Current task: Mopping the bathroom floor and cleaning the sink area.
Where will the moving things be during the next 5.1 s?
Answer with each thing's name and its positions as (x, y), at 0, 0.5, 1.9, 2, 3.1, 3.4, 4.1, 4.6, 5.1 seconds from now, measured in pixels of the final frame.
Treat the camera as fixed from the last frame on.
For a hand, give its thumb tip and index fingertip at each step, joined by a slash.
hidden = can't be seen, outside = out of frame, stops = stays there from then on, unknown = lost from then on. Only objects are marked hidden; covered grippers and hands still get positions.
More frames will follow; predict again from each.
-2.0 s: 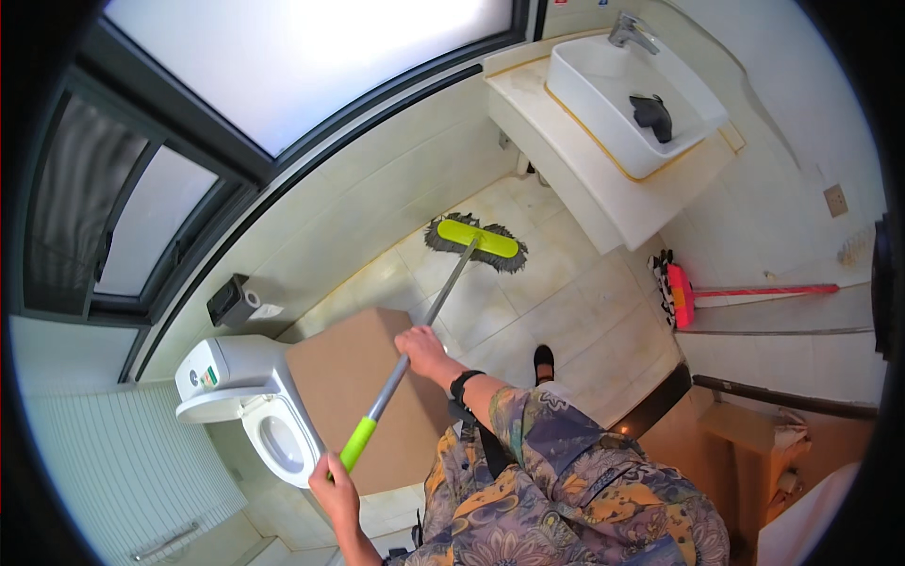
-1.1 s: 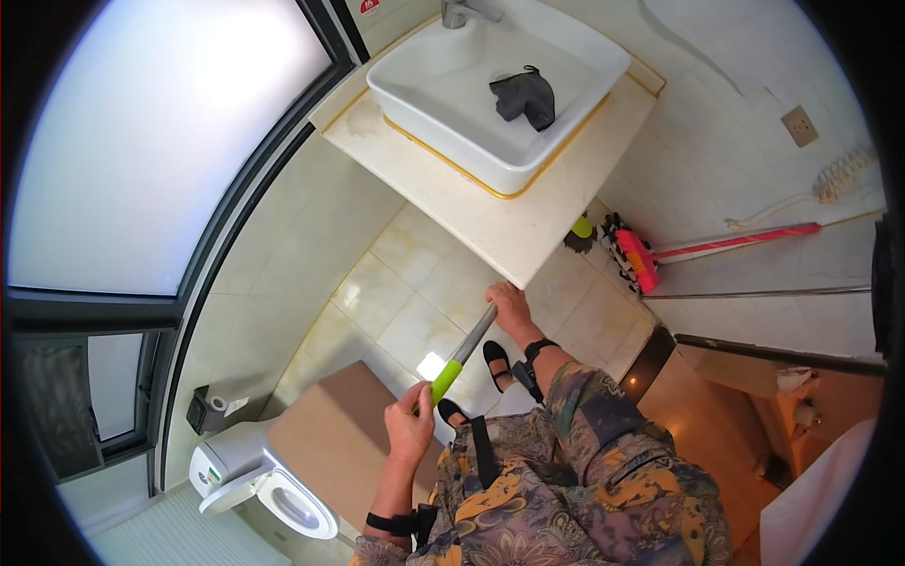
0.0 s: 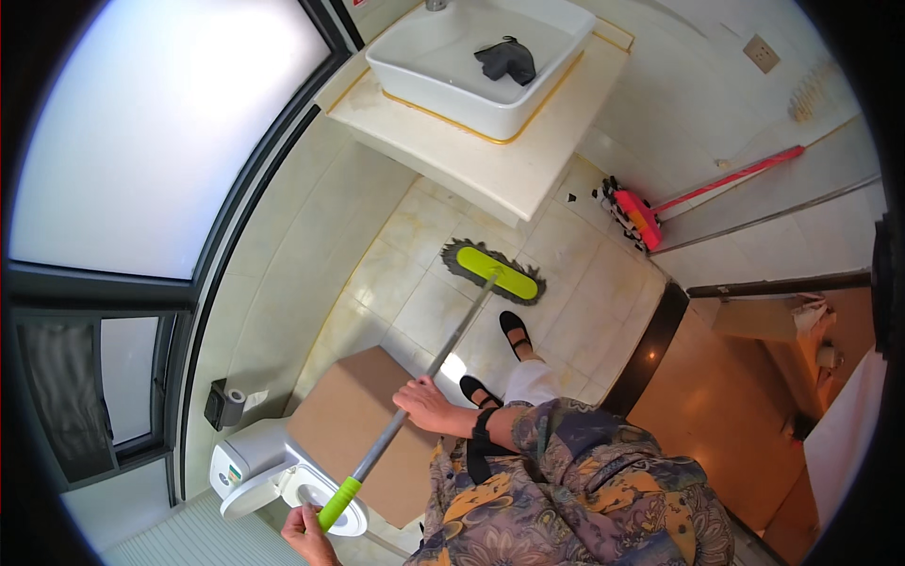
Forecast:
lime green flat mop: (441, 357) (542, 278) (554, 271) (553, 274) (498, 323) (519, 332) (611, 308) (470, 332) (377, 353)
left hand: (305, 504)/(318, 511) (439, 406)/(433, 411) (447, 389)/(436, 385) (439, 396)/(429, 393) (295, 449)/(305, 461) (317, 419)/(325, 437) (493, 343)/(489, 347) (320, 465)/(332, 462) (305, 517)/(311, 517)
right hand: (412, 405)/(405, 405) (508, 316)/(504, 315) (514, 300)/(509, 297) (509, 305)/(504, 303) (442, 362)/(439, 359) (452, 363)/(452, 361) (564, 322)/(562, 321) (440, 363)/(431, 363) (379, 389)/(371, 387)

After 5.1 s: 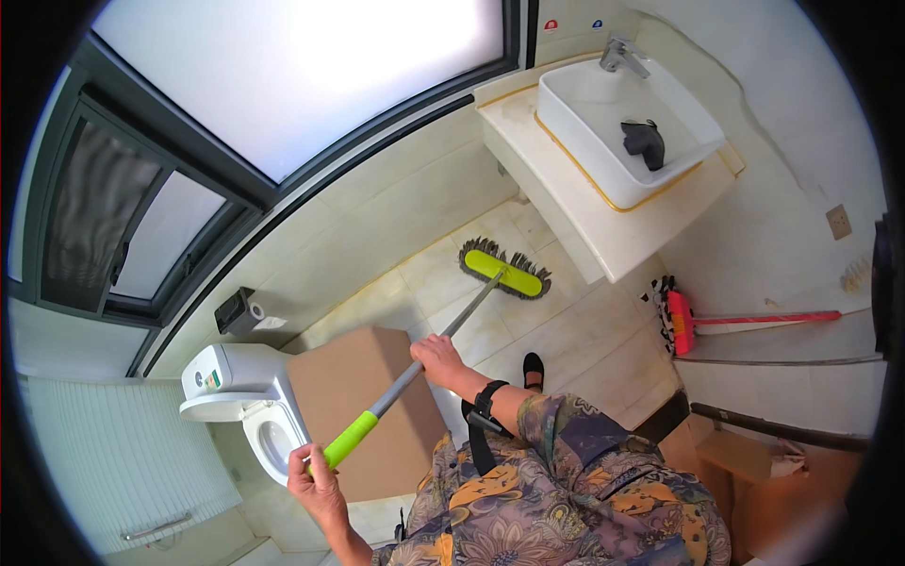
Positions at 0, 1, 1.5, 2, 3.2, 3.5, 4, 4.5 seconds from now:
lime green flat mop: (454, 327) (666, 384) (722, 403) (760, 396) (783, 436) (777, 454) (757, 430) (756, 430)
left hand: (318, 447)/(323, 450) (642, 298)/(626, 307) (784, 282)/(772, 287) (819, 281)/(813, 281) (831, 386)/(837, 394) (834, 359)/(838, 359) (811, 313)/(811, 309) (810, 330)/(808, 325)
right hand: (423, 363)/(419, 357) (601, 364)/(615, 364) (683, 361)/(685, 368) (728, 361)/(730, 369) (785, 430)/(783, 434) (785, 450)/(783, 454) (787, 434)/(789, 436) (793, 351)/(798, 346)

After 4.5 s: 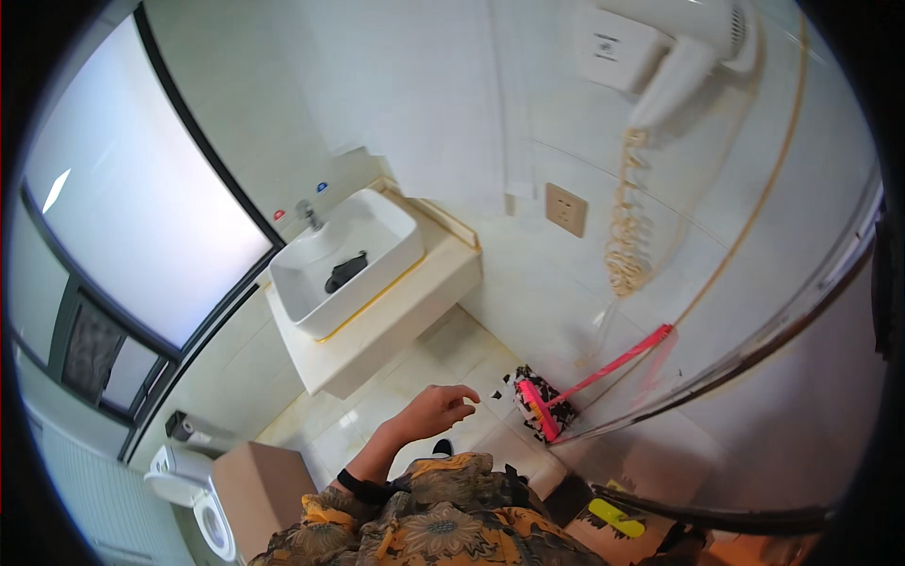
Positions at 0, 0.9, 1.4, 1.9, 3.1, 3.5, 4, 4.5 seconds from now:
lime green flat mop: (617, 518) (605, 526) (611, 503) (559, 527) hidden hidden hidden hidden
left hand: (471, 409)/(476, 402) (448, 434)/(451, 425) (431, 423)/(434, 416) (346, 436)/(349, 426) (240, 468)/(244, 475) (233, 505)/(235, 508) outside outside
right hand: (657, 404)/(667, 393) (640, 390)/(651, 377) (699, 503)/(714, 496) (558, 554)/(561, 550) (325, 424)/(322, 420) (294, 442)/(292, 440) (275, 517)/(274, 515) (264, 525)/(263, 522)

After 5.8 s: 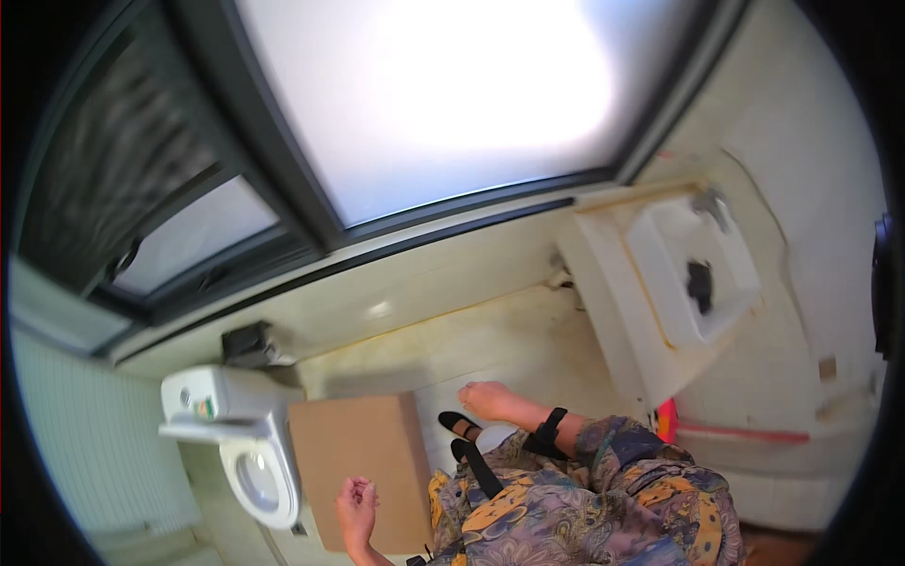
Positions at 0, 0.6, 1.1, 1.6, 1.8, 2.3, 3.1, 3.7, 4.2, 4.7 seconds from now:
dark gray cleaning cloth: (700, 284) (700, 284) (685, 285) (702, 275) (709, 274) (703, 279) (692, 278) (712, 270) (709, 265) (690, 271)
left hand: (370, 487)/(368, 484) (467, 443)/(464, 437) (668, 364)/(662, 359) (723, 303)/(704, 266) (736, 288)/(701, 267) (711, 263)/(706, 270) (704, 259)/(703, 266) (704, 244)/(708, 261) (724, 239)/(721, 231) (710, 243)/(699, 251)
right hand: (468, 408)/(468, 402) (700, 310)/(701, 308) (688, 298)/(685, 275) (722, 259)/(710, 264) (726, 260)/(715, 261) (724, 277)/(715, 252) (728, 273)/(725, 252) (732, 276)/(715, 272) (732, 276)/(718, 273) (696, 284)/(694, 280)

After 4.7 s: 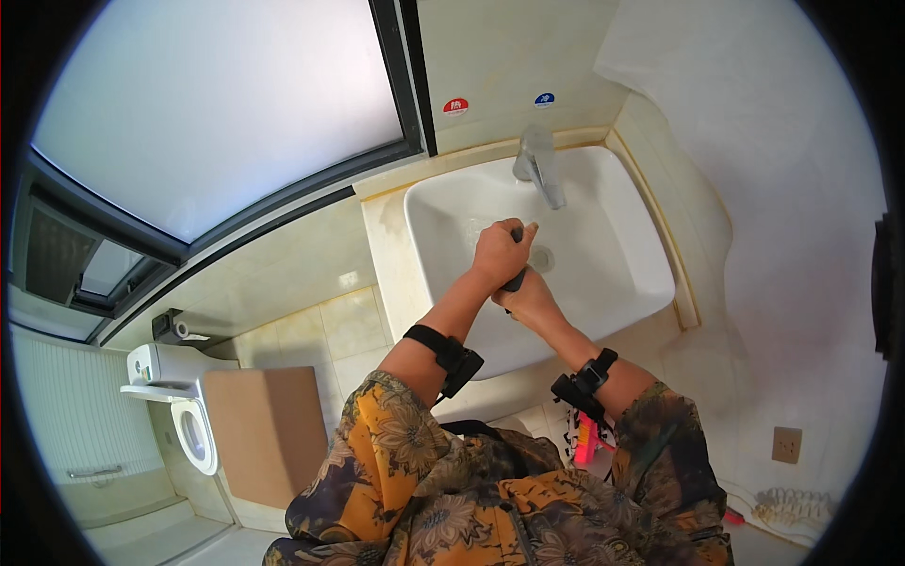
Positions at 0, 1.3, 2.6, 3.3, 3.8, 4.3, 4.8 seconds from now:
dark gray cleaning cloth: (515, 269) (451, 321) (434, 315) (436, 314) (438, 325) (441, 327) (446, 336)
left hand: (533, 228)/(521, 240) (453, 314)/(444, 274) (418, 269)/(411, 250) (459, 313)/(403, 297) (470, 331)/(406, 309) (474, 348)/(419, 326) (472, 344)/(438, 331)
right hand: (490, 293)/(501, 285) (472, 323)/(467, 270) (466, 360)/(469, 336) (470, 331)/(469, 299) (414, 285)/(425, 269) (409, 268)/(402, 258) (412, 309)/(420, 301)

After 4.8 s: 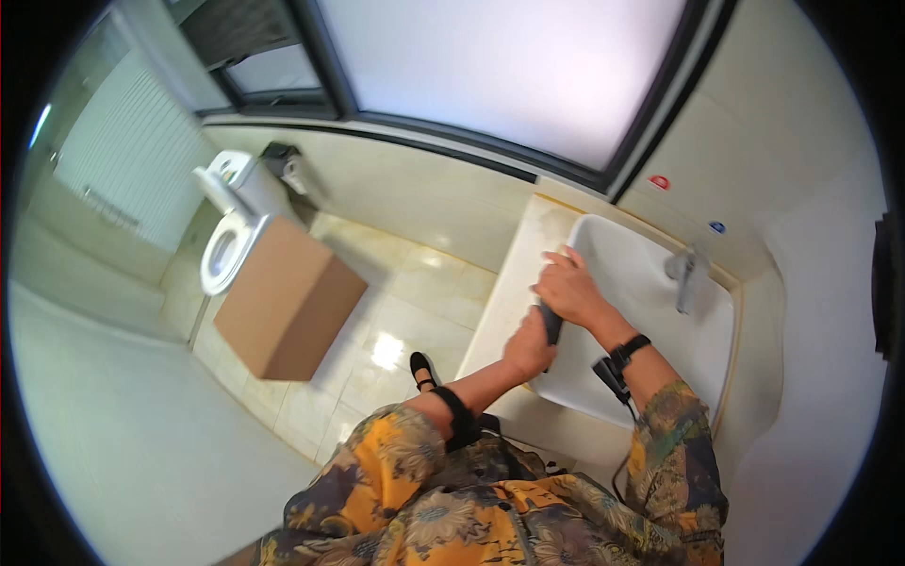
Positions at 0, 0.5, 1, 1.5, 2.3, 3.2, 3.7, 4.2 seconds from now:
left hand: (552, 347)/(536, 317) (477, 382)/(480, 346) (228, 375)/(228, 368) (182, 407)/(175, 400) (135, 413)/(133, 411) (100, 381)/(100, 378) (75, 387)/(75, 386) (53, 428)/(46, 413)
right hand: (539, 284)/(546, 284) (556, 298)/(555, 288) (376, 329)/(375, 309) (253, 318)/(224, 275) (125, 307)/(112, 277) (48, 323)/(38, 282) (42, 325)/(36, 289) (48, 378)/(41, 351)

